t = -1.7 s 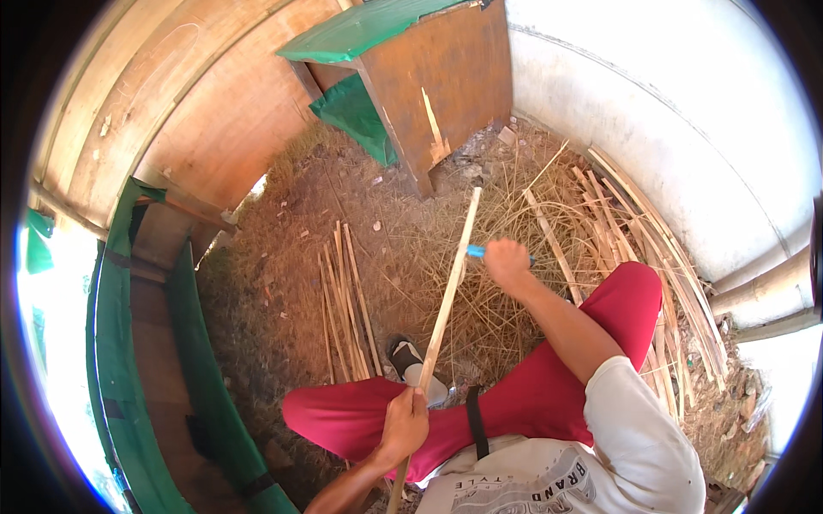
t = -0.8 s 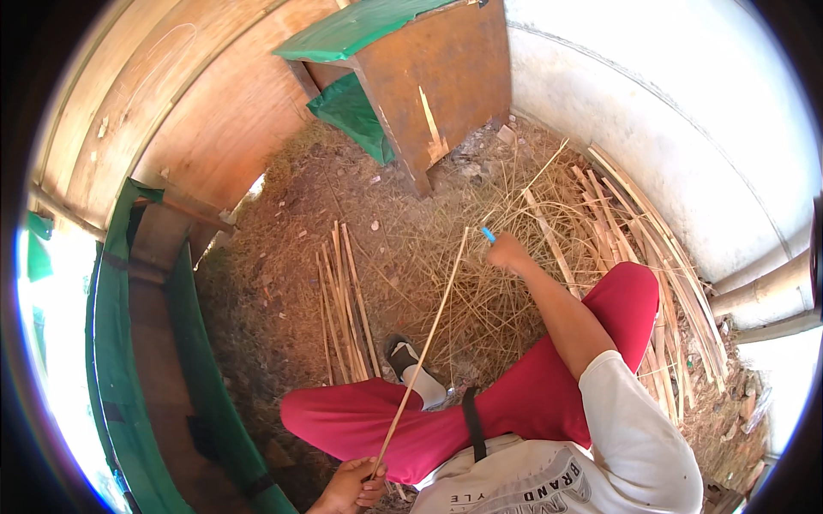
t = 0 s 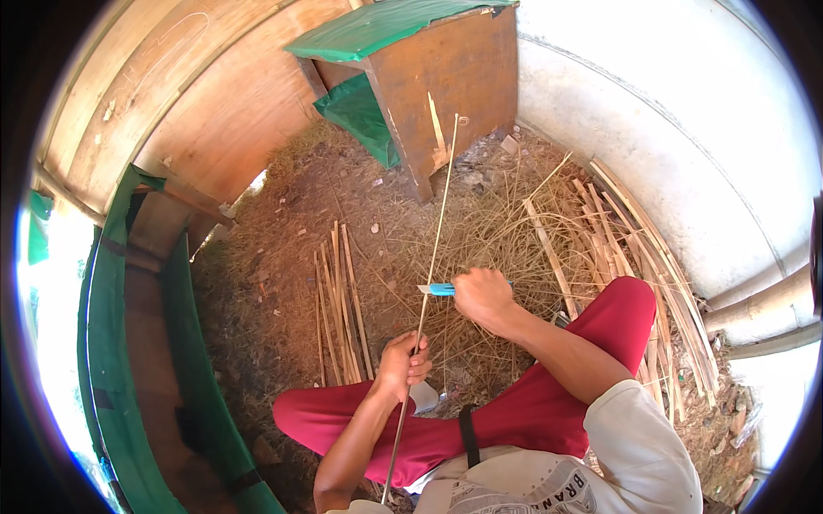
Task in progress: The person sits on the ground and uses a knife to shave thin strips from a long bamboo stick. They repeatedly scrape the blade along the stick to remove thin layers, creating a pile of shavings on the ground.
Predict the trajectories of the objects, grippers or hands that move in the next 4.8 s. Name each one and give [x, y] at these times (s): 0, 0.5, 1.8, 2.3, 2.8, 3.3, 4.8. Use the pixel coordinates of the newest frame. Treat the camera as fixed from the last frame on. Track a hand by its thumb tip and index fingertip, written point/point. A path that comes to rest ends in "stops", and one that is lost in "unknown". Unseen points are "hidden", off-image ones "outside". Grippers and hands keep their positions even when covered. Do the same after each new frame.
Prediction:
long bamboo strip: [427, 293] [433, 322] [414, 304] [432, 306] [436, 346] [368, 340] [417, 242]
blue utility knife: [442, 289] [456, 271] [454, 273] [455, 274] [478, 256] [513, 250] [494, 232]
left hand: [416, 331]/[420, 345] [420, 358]/[425, 371] [416, 329]/[412, 334] [430, 335]/[421, 341] [421, 398]/[411, 400] [333, 456]/[325, 453] [291, 341]/[276, 329]
right hand: [462, 291]/[467, 294] [475, 276]/[481, 282] [473, 285]/[473, 282] [474, 274]/[478, 278] [493, 261]/[496, 267] [526, 262]/[528, 260] [497, 241]/[499, 237]

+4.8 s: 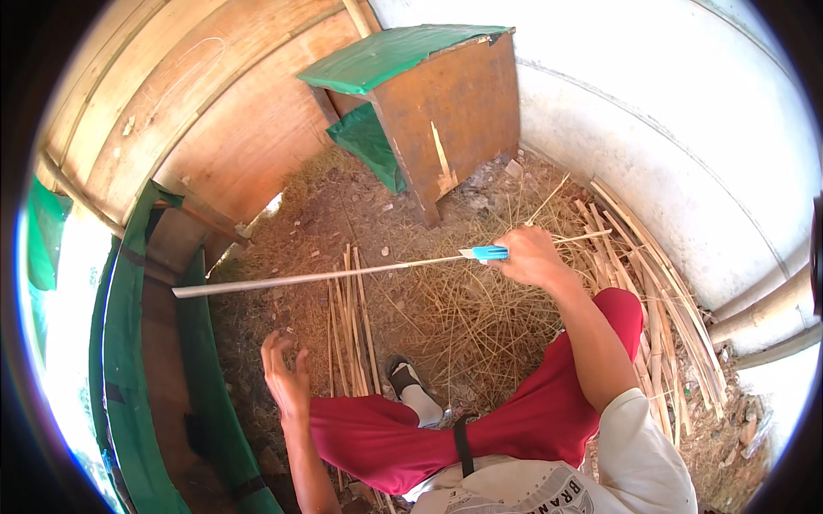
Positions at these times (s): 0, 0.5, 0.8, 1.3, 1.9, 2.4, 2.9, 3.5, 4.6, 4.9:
long bamboo strip: [418, 263] [435, 203] [463, 208] [475, 204] [483, 191] [484, 170] [463, 197] [459, 263] [452, 306] [446, 342]
blue utility knife: [489, 253] [482, 234] [485, 223] [493, 217] [489, 221] [474, 239] [492, 228] [477, 243] [467, 287] [469, 288]
left hand: [300, 352]/[287, 341] [274, 419]/[290, 406] [314, 456]/[326, 432] [323, 462]/[333, 449] [311, 419]/[290, 417] [433, 303]/[414, 300] [418, 362]/[410, 373] [419, 393]/[421, 408] [448, 393]/[437, 396] [435, 413]/[427, 416]
right hand: [491, 261]/[494, 258] [462, 246]/[457, 253] [460, 237]/[454, 233] [464, 230]/[463, 227] [460, 233]/[459, 229] [445, 249]/[449, 244] [461, 237]/[454, 232] [443, 249]/[444, 255] [485, 286]/[490, 289] [491, 284]/[494, 285]

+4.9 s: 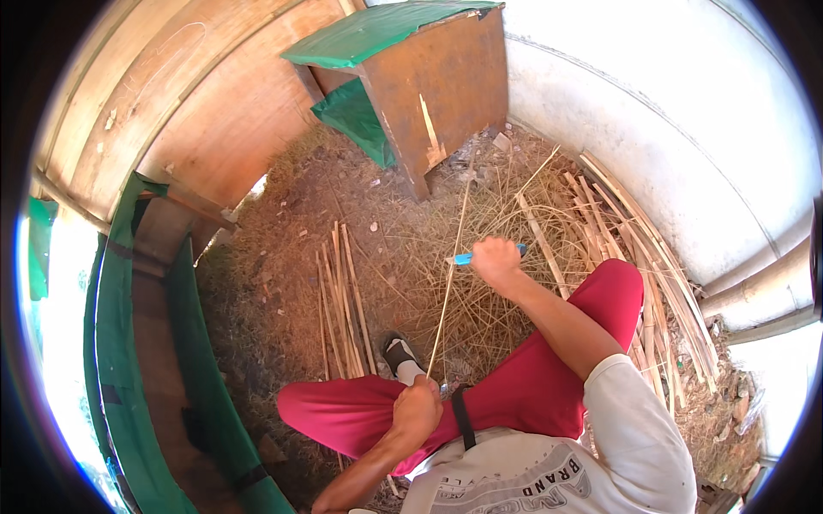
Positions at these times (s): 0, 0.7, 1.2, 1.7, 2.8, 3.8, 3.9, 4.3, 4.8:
long bamboo strip: [444, 312] [458, 273] [466, 253] [433, 264] [430, 301] [435, 363] [437, 364] [403, 341] [439, 287]
blue utility knife: [464, 258] [489, 232] [498, 207] [465, 232] [450, 262] [498, 247] [509, 245] [492, 237] [478, 212]
left hand: [435, 386]/[427, 390] [416, 412]/[402, 417] [438, 354]/[408, 332] [435, 311]/[422, 332] [413, 338]/[422, 362] [358, 460]/[375, 484] [349, 464]/[368, 489] [339, 443]/[369, 467] [401, 371]/[422, 385]
right hand: [487, 254]/[489, 255] [470, 235]/[477, 252] [468, 210]/[467, 220] [469, 243]/[475, 241] [471, 263]/[477, 266] [514, 250]/[517, 252] [524, 249]/[529, 250] [504, 246]/[513, 249] [458, 216]/[455, 233]

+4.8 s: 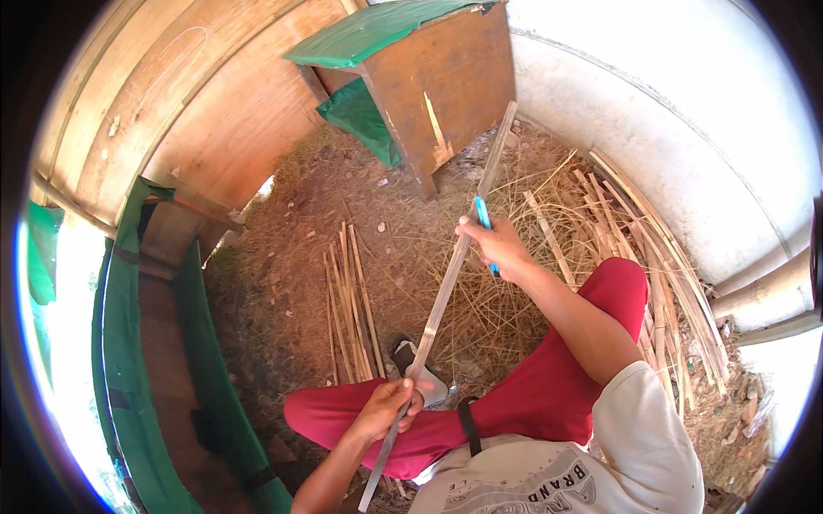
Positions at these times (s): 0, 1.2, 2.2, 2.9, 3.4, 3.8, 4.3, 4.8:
long bamboo strip: [444, 293] [436, 308] [441, 349] [432, 309] [447, 338] [447, 366] [406, 333] [427, 298]
blue utility knife: [484, 215] [458, 277] [488, 249] [467, 263] [485, 248] [494, 246] [472, 234] [448, 285]
left hand: [406, 378]/[428, 392] [428, 356]/[429, 372] [396, 461]/[391, 470] [405, 406]/[405, 418] [418, 424]/[410, 436] [401, 470]/[393, 481] [371, 457]/[366, 467] [401, 399]/[396, 409]
right hand: [462, 219]/[460, 236] [477, 276]/[482, 277] [509, 250]/[512, 252] [484, 268]/[490, 271] [503, 256]/[507, 258] [514, 248]/[518, 250] [486, 250]/[489, 252] [469, 290]/[475, 289]

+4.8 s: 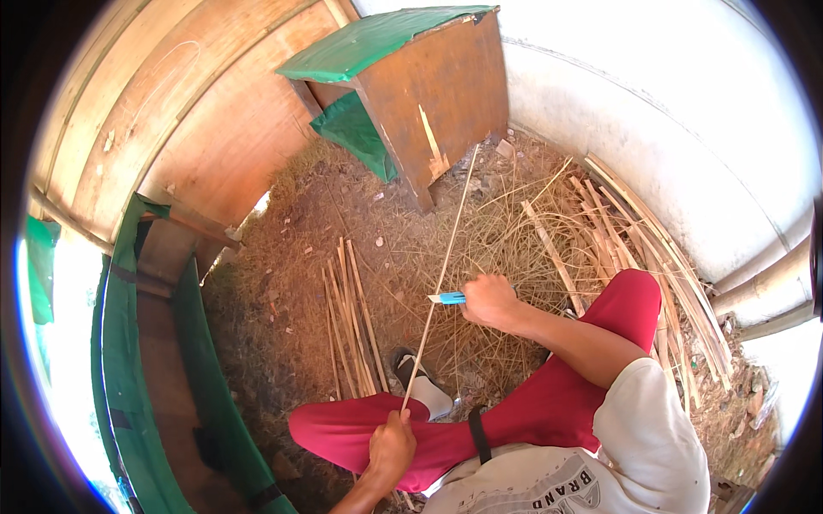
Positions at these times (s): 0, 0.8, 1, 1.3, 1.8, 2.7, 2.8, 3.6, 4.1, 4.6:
long bamboo strip: [431, 312] [454, 368] [433, 361] [439, 346] [433, 326] [449, 365] [451, 378] [386, 357] [445, 288] [456, 273]
blue utility knife: [451, 298] [505, 245] [478, 256] [456, 300] [455, 300] [484, 259] [497, 250] [467, 242] [506, 205] [542, 181]
left hand: [408, 414]/[403, 424] [413, 482]/[405, 492] [400, 481]/[394, 491] [403, 461]/[395, 472] [403, 445]/[398, 457] [411, 482]/[406, 493] [406, 491]/[402, 502] [366, 493]/[366, 502] [394, 358]/[399, 381] [408, 348]/[394, 334]
right hand: [472, 303]/[478, 301] [518, 252]/[522, 255] [494, 269]/[497, 272] [476, 305]/[482, 304] [476, 307]/[481, 305] [500, 264]/[505, 268] [510, 256]/[514, 259] [462, 258]/[480, 266] [478, 211]/[480, 224] [511, 180]/[511, 188]

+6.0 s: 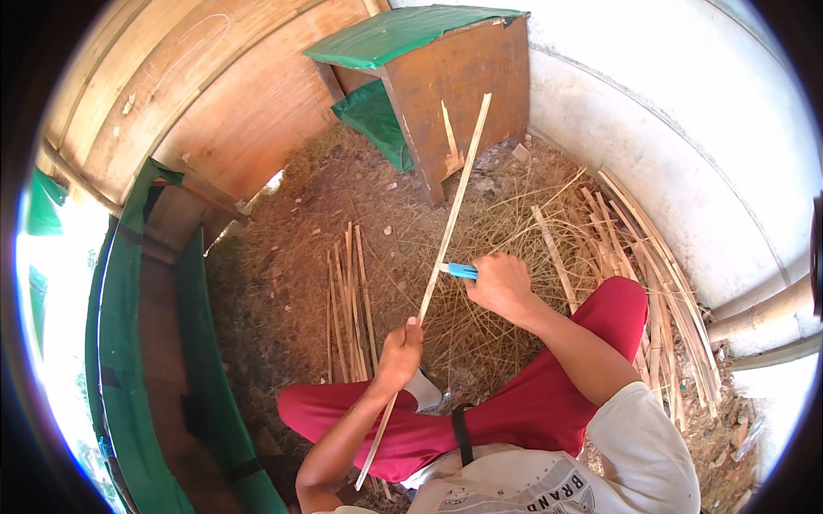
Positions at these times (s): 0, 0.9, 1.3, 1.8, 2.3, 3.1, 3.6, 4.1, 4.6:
long bamboo strip: [433, 276] [443, 324] [442, 336] [443, 363] [407, 366] [435, 305] [439, 322] [441, 347] [429, 365]
blue utility knife: [462, 271] [476, 263] [483, 260] [501, 260] [513, 257] [460, 295] [461, 291] [480, 272] [495, 261]
left hand: [411, 317]/[417, 346] [424, 343]/[432, 372] [410, 390]/[410, 420] [382, 453]/[385, 482] [354, 471]/[357, 495] [421, 336]/[429, 361] [426, 347]/[432, 374] [409, 406]/[408, 432] [363, 461]/[363, 483]
right hand: [470, 279]/[480, 278] [488, 271]/[493, 276] [498, 264]/[502, 267] [515, 262]/[519, 266] [524, 269]/[529, 271] [479, 300]/[482, 298] [477, 292]/[483, 295] [495, 273]/[500, 277] [511, 266]/[516, 268]

